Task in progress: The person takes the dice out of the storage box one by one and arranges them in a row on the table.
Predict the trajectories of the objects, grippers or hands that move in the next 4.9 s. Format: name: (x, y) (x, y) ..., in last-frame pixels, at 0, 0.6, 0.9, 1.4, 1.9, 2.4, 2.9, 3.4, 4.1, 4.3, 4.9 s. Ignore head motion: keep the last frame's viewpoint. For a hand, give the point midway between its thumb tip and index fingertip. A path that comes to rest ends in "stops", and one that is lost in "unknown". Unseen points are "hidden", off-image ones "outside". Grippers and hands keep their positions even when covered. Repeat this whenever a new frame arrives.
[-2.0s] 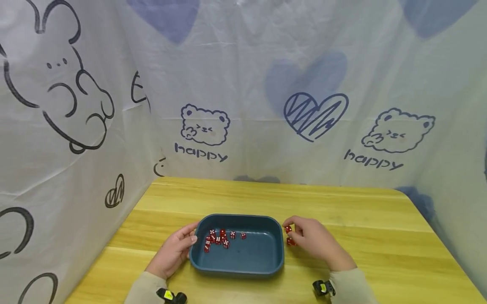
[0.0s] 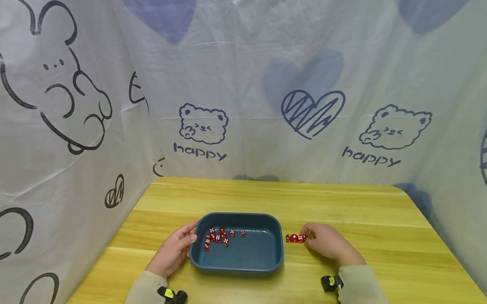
right hand: (299, 236) (295, 232) (292, 229) (286, 226) (268, 223) (252, 223) (241, 227) (240, 230) (244, 237) (243, 236) (240, 231)

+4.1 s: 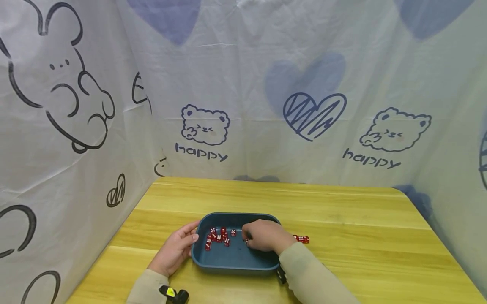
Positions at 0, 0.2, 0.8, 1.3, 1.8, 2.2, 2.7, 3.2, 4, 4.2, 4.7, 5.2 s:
small red die with white pips: (247, 240) (246, 240) (244, 235) (251, 232) (262, 225) (274, 226) (292, 228) (311, 233) (312, 239) (312, 240) (311, 240) hidden
right hand: (245, 238) (244, 237) (241, 232) (248, 228) (258, 222) (269, 222) (286, 225) (303, 230) (305, 236) (305, 236) (303, 236) (297, 229)

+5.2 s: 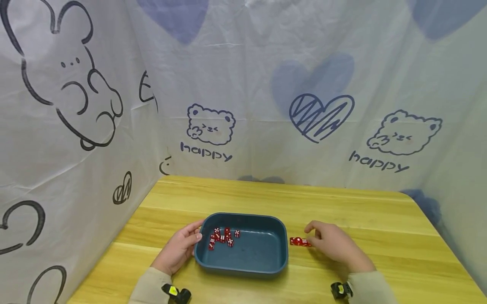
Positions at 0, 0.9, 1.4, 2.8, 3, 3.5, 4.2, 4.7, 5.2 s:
small red die with white pips: (231, 243) (231, 243) (231, 243) (231, 243) (231, 243) (231, 246) (236, 253) (236, 244) (242, 239)
right hand: (301, 231) (279, 227) (257, 228) (230, 240) (231, 241) (231, 245) (235, 250) (233, 241) (238, 236)

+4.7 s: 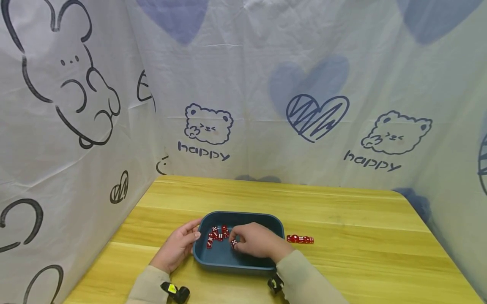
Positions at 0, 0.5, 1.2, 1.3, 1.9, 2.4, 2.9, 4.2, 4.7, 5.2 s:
small red die with white pips: (234, 242) (240, 237) (258, 231) (261, 231) (285, 228) (302, 228) (316, 233) (316, 240) (316, 240) hidden
right hand: (231, 240) (237, 234) (253, 228) (256, 228) (280, 224) (295, 225) (308, 229) (308, 237) (308, 236) (306, 232)

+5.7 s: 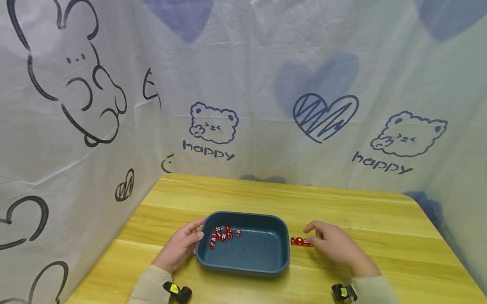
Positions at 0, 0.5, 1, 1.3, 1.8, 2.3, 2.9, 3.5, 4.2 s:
right hand: (301, 231) (286, 227) (270, 220) (262, 218) (242, 213) (237, 225) (237, 230) stops

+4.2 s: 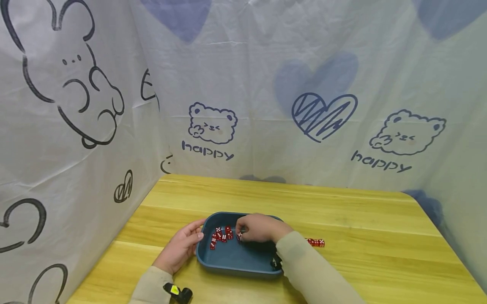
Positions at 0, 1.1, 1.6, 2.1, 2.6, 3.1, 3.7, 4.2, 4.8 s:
small red die with white pips: (240, 236) (246, 219) (258, 219) (278, 222) (296, 225) (321, 232) (328, 242) (326, 242) hidden
right hand: (238, 233) (243, 218) (255, 217) (273, 219) (290, 222) (313, 228) (320, 238) (318, 238) (297, 231)

